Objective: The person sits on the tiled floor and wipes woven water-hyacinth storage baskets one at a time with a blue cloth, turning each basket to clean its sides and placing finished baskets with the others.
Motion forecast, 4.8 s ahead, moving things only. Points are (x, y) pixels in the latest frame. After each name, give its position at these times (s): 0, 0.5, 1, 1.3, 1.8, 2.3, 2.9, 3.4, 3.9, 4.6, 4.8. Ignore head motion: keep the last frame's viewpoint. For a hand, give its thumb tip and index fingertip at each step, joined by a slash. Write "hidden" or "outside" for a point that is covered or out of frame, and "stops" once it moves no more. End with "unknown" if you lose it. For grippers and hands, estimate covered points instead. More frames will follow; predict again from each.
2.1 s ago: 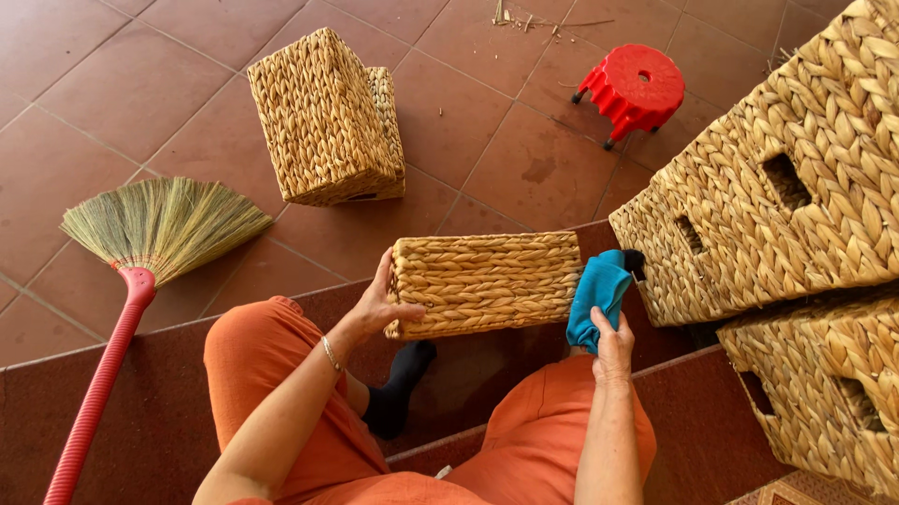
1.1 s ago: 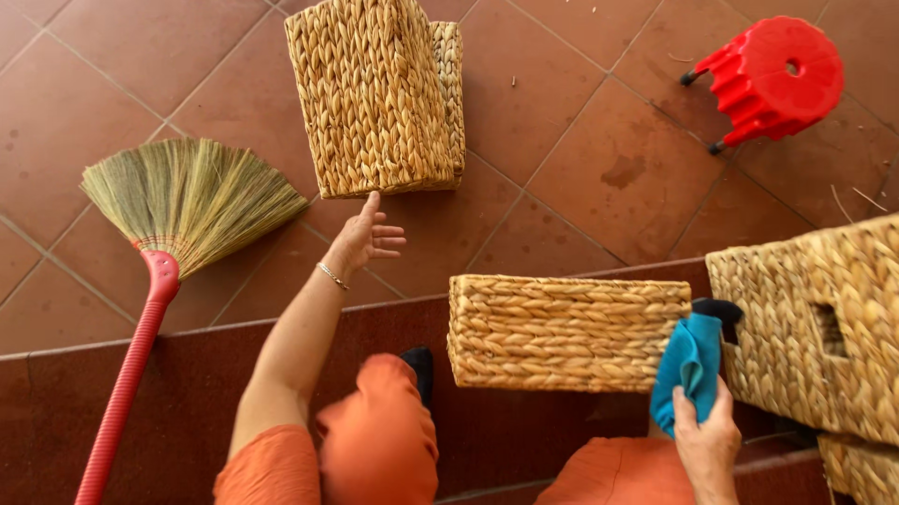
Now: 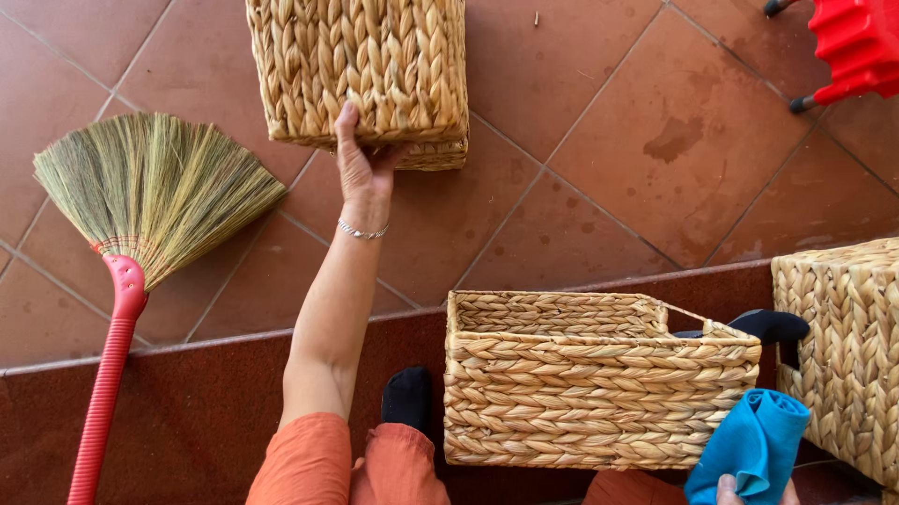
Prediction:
woven water-hyacinth basket: (596, 383) (591, 391) (585, 351) (578, 298) (578, 280) (571, 257) (570, 264) (557, 268) (561, 267) (549, 262) (535, 261)
blue cloth: (750, 447) (750, 458) (729, 408) (706, 318) (545, 300) (477, 305) (524, 267) (697, 241) (513, 302) (489, 311) (662, 252)
woven water-hyacinth basket: (358, 67) (379, 76) (373, 66) stops
left hand: (351, 113)/(359, 103) (376, 109)/(363, 109) (449, 211)/(465, 210) (516, 259)/(519, 240) (501, 256)/(493, 258) (497, 232)/(487, 234) (466, 215)/(488, 231) (494, 249)/(496, 245) (491, 248)/(491, 249) (477, 244)/(482, 238) (475, 244)/(480, 239)
right hand: (724, 470)/(771, 428) (728, 482)/(775, 440) (702, 437)/(750, 416) (691, 349)/(738, 325) (590, 329)/(586, 293) (496, 342)/(500, 308) (545, 314)/(557, 276) (677, 270)/(722, 247) (558, 322)/(553, 294) (532, 335)/(524, 306) (658, 288)/(691, 265)

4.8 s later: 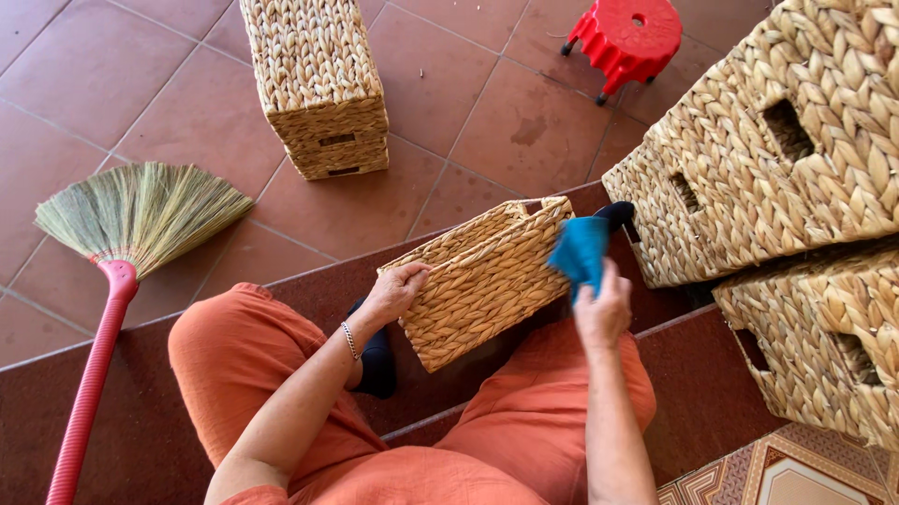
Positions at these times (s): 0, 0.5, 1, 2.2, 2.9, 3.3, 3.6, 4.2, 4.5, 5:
woven water-hyacinth basket: (480, 281) (468, 282) (482, 265) (462, 272) (454, 275) (455, 273) (454, 279) (451, 275) (437, 279) (434, 276)
blue cloth: (580, 252) (487, 304) (656, 285) (402, 317) (388, 326) (415, 286) (437, 278) (408, 310) (473, 239) (518, 231)
left hand: (426, 275)/(430, 273) (470, 241)/(457, 254) (439, 247)/(437, 263) (385, 251)/(387, 279) (376, 256)/(387, 275) (381, 249)/(395, 268) (385, 251)/(395, 269) (377, 254)/(385, 271) (370, 249)/(386, 264) (367, 254)/(382, 269)
right hand: (587, 283)/(605, 256) (505, 342)/(509, 307) (636, 307)/(668, 288) (435, 357)/(426, 324) (440, 344)/(429, 317) (448, 319)/(451, 289) (488, 297)/(476, 269) (457, 326)/(448, 298) (495, 279)/(496, 249) (527, 264)/(542, 230)

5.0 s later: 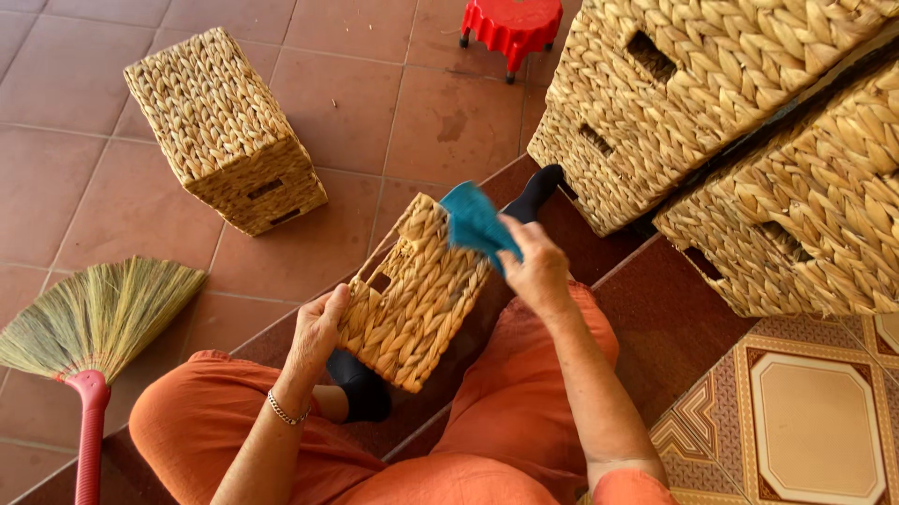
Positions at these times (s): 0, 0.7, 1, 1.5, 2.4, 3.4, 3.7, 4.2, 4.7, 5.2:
woven water-hyacinth basket: (414, 292) (370, 372) (389, 323) (403, 291) (408, 301) (412, 306) (408, 308) (414, 304) (412, 295) (410, 306)
blue cloth: (478, 224) (420, 306) (406, 309) (469, 224) (390, 301) (396, 308) (437, 246) (439, 255) (362, 410) (429, 262)
left hand: (342, 291)/(362, 301) (382, 254)/(381, 286) (362, 264)/(368, 279) (338, 296)/(334, 302) (335, 314)/(332, 321) (343, 316)/(349, 333) stops
right hand: (496, 252)/(499, 216) (441, 329)/(431, 294) (443, 336)/(437, 295) (486, 254)/(486, 221) (427, 328)/(413, 305) (440, 306)/(422, 289) (458, 266)/(456, 243) (474, 262)/(461, 242) (412, 412)/(381, 396) (454, 286)/(446, 261)

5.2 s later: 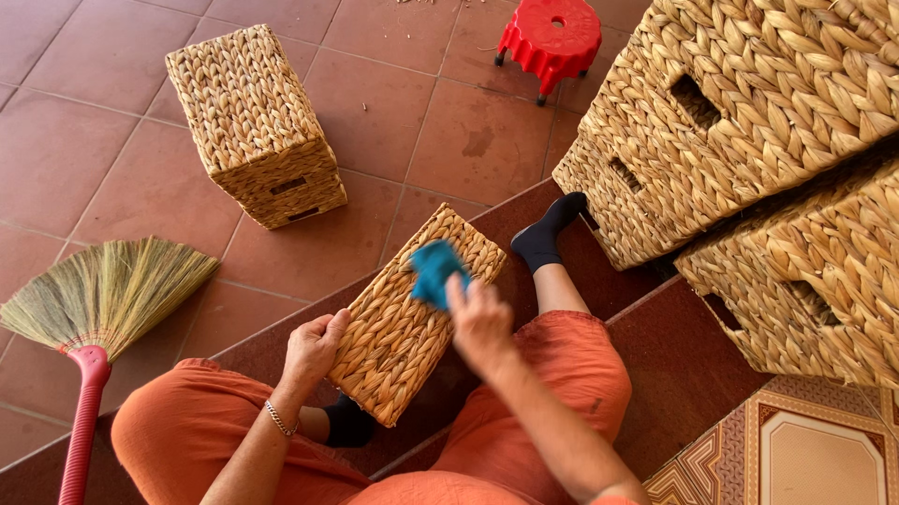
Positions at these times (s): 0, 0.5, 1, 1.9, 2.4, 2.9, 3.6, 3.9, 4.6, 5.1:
woven water-hyacinth basket: (414, 313) (412, 313) (421, 298) (391, 305) (382, 330) (378, 339) (380, 343) (388, 334) stops
blue cloth: (438, 272) (471, 239) (372, 383) (510, 271) (418, 297) (472, 280) (458, 272) (336, 375) (378, 341) (482, 287)
left hand: (345, 314)/(347, 329) (354, 323)/(354, 329) (346, 315)/(351, 327) (289, 300)/(308, 309) (260, 299)/(293, 293) (259, 325)/(279, 317) (269, 337)/(282, 331) (266, 336)/(277, 333) (288, 353)/(306, 344) (354, 363)/(296, 347)
right hand: (460, 299)/(456, 273) (498, 263)/(491, 235) (419, 373)/(393, 361) (507, 278)/(516, 262) (445, 333)/(439, 298) (488, 303)/(488, 275) (479, 296)/(473, 270) (385, 395)/(371, 371) (414, 368)/(406, 344) (500, 313)/(500, 285)

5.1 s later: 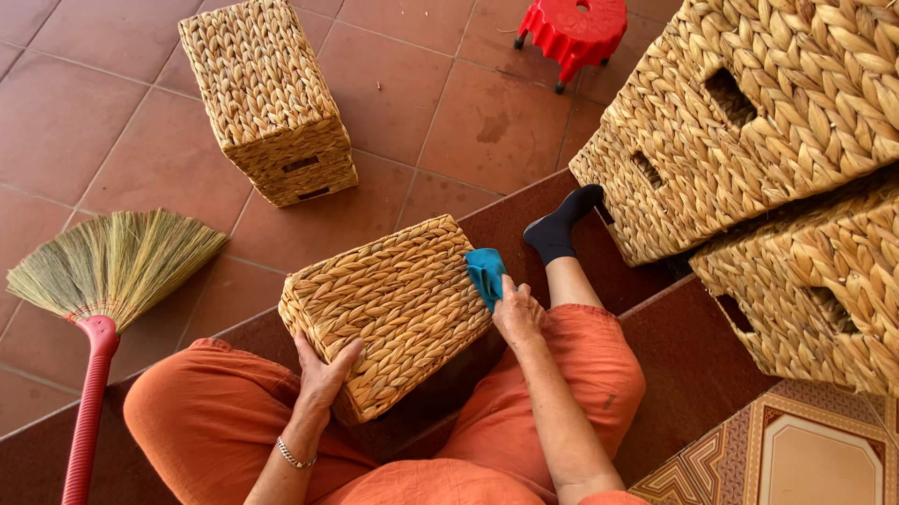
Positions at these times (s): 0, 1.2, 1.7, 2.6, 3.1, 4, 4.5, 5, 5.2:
woven water-hyacinth basket: (391, 316) (395, 313) (395, 311) (398, 312) (398, 313) (396, 312) (400, 307) (438, 300) (431, 305)
blue cloth: (486, 275) (385, 335) (361, 328) (360, 361) (405, 319) (398, 332) (513, 284) (520, 244) (481, 247)
left hand: (356, 344)/(299, 325) (319, 330)/(309, 322) (300, 330)/(315, 316) (318, 338)/(316, 325) (335, 335)/(314, 323) (335, 322)/(298, 314) (354, 319)/(299, 290) (399, 378)/(349, 289) (389, 398)/(332, 295)
right hand: (502, 301)/(504, 274) (431, 355)/(416, 329) (400, 354)/(389, 328) (407, 380)/(389, 354) (432, 351)/(426, 327) (436, 358)/(427, 327) (513, 291)/(522, 275) (529, 272)/(541, 245) (488, 278)/(502, 247)

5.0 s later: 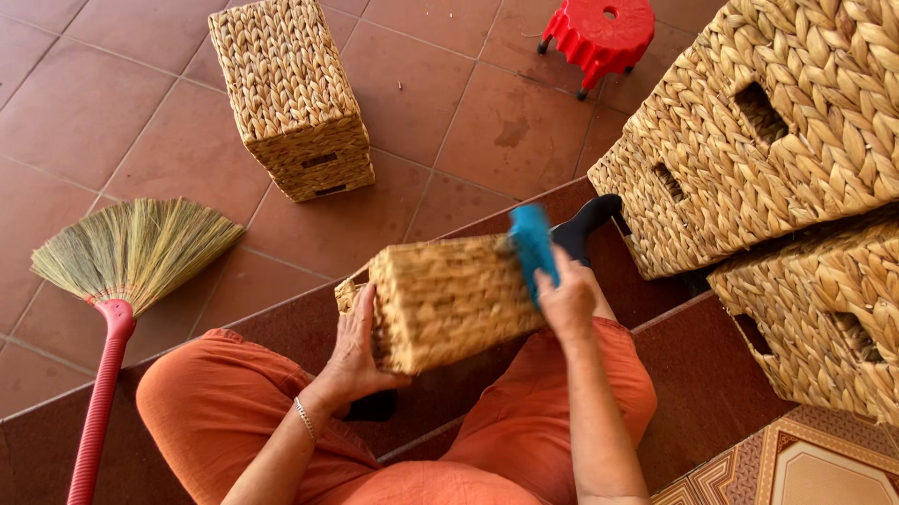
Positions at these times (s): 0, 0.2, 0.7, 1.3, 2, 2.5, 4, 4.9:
woven water-hyacinth basket: (447, 302) (440, 306) (441, 313) (451, 310) (453, 306) (449, 300) (468, 305) (485, 260)
blue cloth: (532, 250) (493, 251) (527, 265) (491, 273) (492, 268) (555, 263) (525, 231) (437, 328)
left hand: (404, 377)/(359, 285) (393, 396)/(342, 290) (398, 367)/(345, 285) (407, 365)/(353, 285) (406, 360)/(352, 282) (387, 326)/(338, 277) (438, 266)/(444, 270) (433, 241)/(431, 261)
right hand: (540, 277)/(554, 251) (499, 282)/(515, 252) (539, 289)/(549, 260) (518, 309)/(521, 273) (513, 298)/(518, 265) (549, 271)/(548, 264) (546, 272)/(550, 239) (487, 342)/(466, 316)

